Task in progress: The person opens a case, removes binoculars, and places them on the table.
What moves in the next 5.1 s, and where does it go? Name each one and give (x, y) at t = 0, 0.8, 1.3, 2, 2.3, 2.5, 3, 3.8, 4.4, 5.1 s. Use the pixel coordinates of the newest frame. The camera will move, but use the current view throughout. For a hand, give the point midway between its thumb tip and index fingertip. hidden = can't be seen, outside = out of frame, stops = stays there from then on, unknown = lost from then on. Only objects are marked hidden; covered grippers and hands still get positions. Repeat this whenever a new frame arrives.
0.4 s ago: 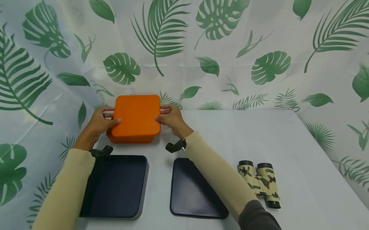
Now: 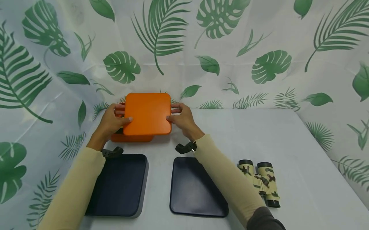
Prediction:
orange square lid: (148, 114) (172, 117) (183, 118) (189, 122) (190, 125) stops
left hand: (136, 112) (160, 113) (171, 115) (178, 119) (179, 122) (179, 122) (178, 124) (182, 119) (175, 111) (151, 110)
right hand: (174, 112) (198, 116) (208, 118) (214, 122) (215, 124) (215, 124) (214, 125) (212, 120) (197, 113) (174, 116)

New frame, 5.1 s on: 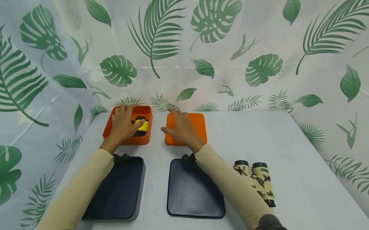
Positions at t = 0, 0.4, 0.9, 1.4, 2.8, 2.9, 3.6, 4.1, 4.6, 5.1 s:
yellow and black binoculars: (132, 127) (132, 127) (132, 127) (130, 126) (127, 123) (127, 122) (130, 118) (136, 119) (147, 121) (160, 123)
left hand: (148, 113) (139, 116) (132, 118) (128, 121) (126, 120) (126, 119) (128, 114) (134, 115) (145, 116) (158, 118)
right hand: (170, 118) (158, 120) (147, 121) (144, 120) (143, 120) (142, 119) (146, 113) (152, 114) (163, 116) (177, 119)

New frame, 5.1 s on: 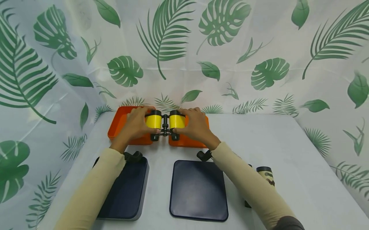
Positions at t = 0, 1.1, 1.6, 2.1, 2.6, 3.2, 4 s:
yellow and black binoculars: (165, 124) (189, 129) (199, 130) (209, 132) (218, 132) (229, 132) (239, 133)
left hand: (163, 119) (187, 124) (198, 125) (207, 126) (217, 126) (227, 126) (238, 128)
right hand: (182, 120) (205, 126) (216, 127) (225, 129) (235, 129) (245, 129) (256, 130)

